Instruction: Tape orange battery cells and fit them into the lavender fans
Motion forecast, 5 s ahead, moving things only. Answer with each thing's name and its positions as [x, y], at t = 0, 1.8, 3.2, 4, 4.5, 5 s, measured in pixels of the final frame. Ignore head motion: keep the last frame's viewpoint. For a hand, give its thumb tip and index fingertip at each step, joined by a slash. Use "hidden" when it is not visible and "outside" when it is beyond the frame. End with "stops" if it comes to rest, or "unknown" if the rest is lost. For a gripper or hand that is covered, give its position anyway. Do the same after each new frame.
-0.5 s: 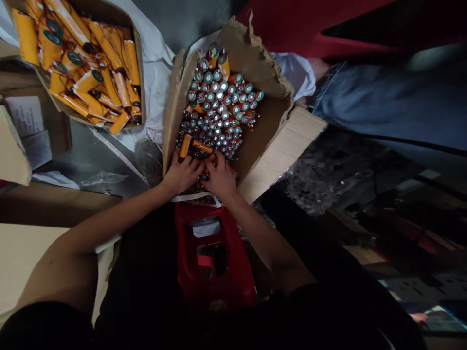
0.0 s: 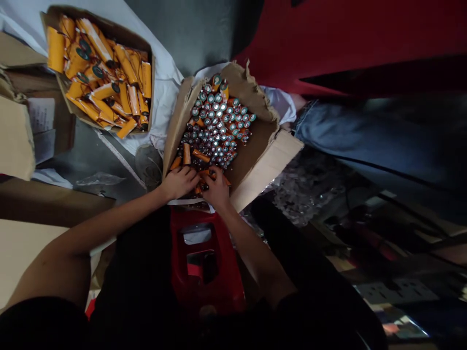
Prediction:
small cardboard tray of orange batteries: [101, 73] [101, 73] [109, 83] [109, 83] outside hidden
left hand: [194, 178]/[197, 177] [189, 184]/[197, 182] [91, 121]/[103, 123] [90, 121]/[107, 129] unknown
right hand: [200, 186]/[199, 174] [116, 86]/[116, 65] [133, 46]/[133, 50] [153, 66]/[148, 69] unknown

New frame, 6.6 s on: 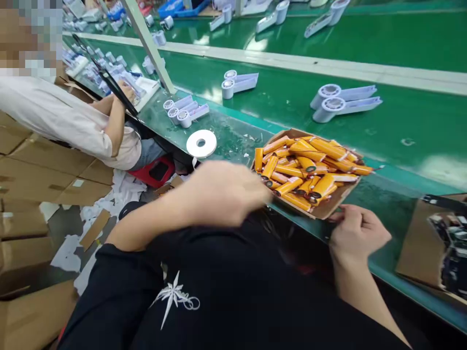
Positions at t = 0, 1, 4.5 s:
white tape roll: [201, 144] [213, 137] [250, 138]
left hand: [209, 178]/[213, 177] [212, 157]/[215, 147] [247, 147]/[264, 139]
right hand: [342, 203]/[332, 208] [236, 165]/[240, 158] [303, 136]/[313, 127]

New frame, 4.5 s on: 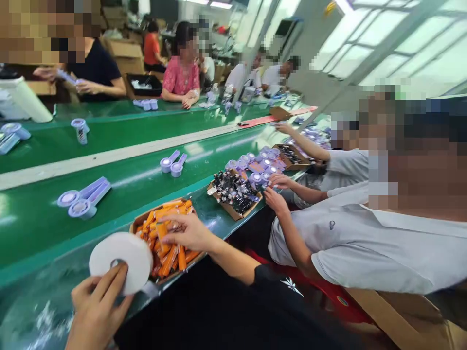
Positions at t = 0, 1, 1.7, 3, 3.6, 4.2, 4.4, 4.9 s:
white tape roll: [120, 262] hidden [83, 275] [88, 279] stops
orange battery cell: [162, 233] [163, 218] [218, 207] [220, 213] [215, 213] [216, 209] [215, 210] [215, 199]
lavender handheld fan: [88, 203] [88, 203] [88, 203] [88, 203] [138, 175] [157, 181] stops
right hand: [159, 244]/[156, 222] [149, 230]/[164, 207] [213, 209]/[219, 200] [216, 218]/[227, 208] [214, 214]/[220, 206] [213, 212]/[217, 203] [213, 212]/[216, 203] [208, 205]/[213, 192]

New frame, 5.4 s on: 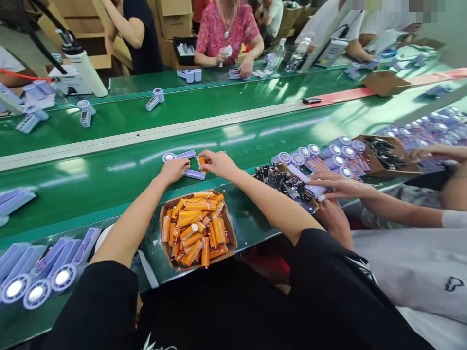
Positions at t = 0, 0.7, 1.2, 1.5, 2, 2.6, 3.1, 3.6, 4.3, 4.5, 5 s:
orange battery cell: [202, 163] [202, 172] [202, 180] [201, 187] stops
lavender handheld fan: [188, 173] [196, 169] [207, 157] [194, 181] stops
lavender handheld fan: [178, 157] [178, 157] [192, 148] [143, 185] [71, 311] [77, 284] stops
lavender fan with battery and loose wires: hidden [347, 137] [347, 137] [276, 165] [235, 202] [173, 246] [174, 252] [171, 257] [169, 264] stops
left hand: [188, 166]/[186, 167] [194, 162]/[192, 164] [184, 158]/[184, 149] [150, 199]/[144, 186] [91, 310]/[86, 307] [144, 262]/[161, 242] [142, 272]/[158, 241] [141, 279]/[146, 248] [128, 294]/[147, 264] [129, 292]/[148, 263] [129, 293]/[147, 260]
right hand: [199, 168]/[197, 157] [196, 175]/[194, 169] [211, 174]/[211, 167] [166, 204]/[156, 185] [201, 222]/[189, 204] [151, 312]/[135, 328] [166, 284]/[160, 287] [157, 288]/[156, 292] [158, 291]/[164, 286] [159, 291]/[166, 286] [162, 286]/[160, 290]

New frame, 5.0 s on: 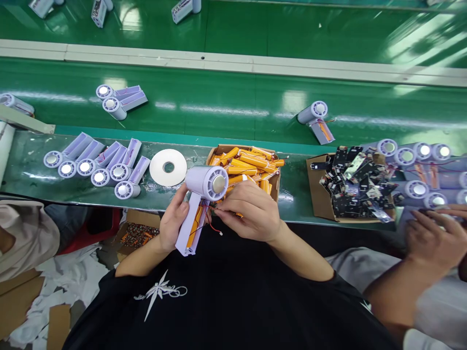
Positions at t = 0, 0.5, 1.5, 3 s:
lavender fan with battery and loose wires: [201, 201] [202, 203] [196, 228] [207, 239]
left hand: [186, 202]/[197, 185] [194, 201]/[199, 184] [190, 206]/[204, 203] [215, 209]/[212, 225]
right hand: [216, 210]/[216, 212] [217, 209]/[221, 220] [215, 276]/[241, 280] [233, 215]/[238, 233]

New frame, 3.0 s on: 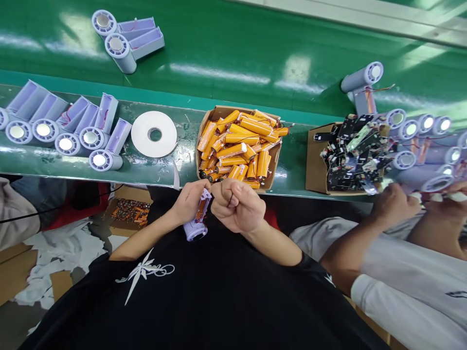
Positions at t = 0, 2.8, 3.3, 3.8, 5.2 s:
lavender fan with battery and loose wires: [199, 214] hidden [185, 192] [156, 190] [146, 238]
pair of lavender fan shells: [127, 41] [127, 41] [127, 41] [127, 41] outside

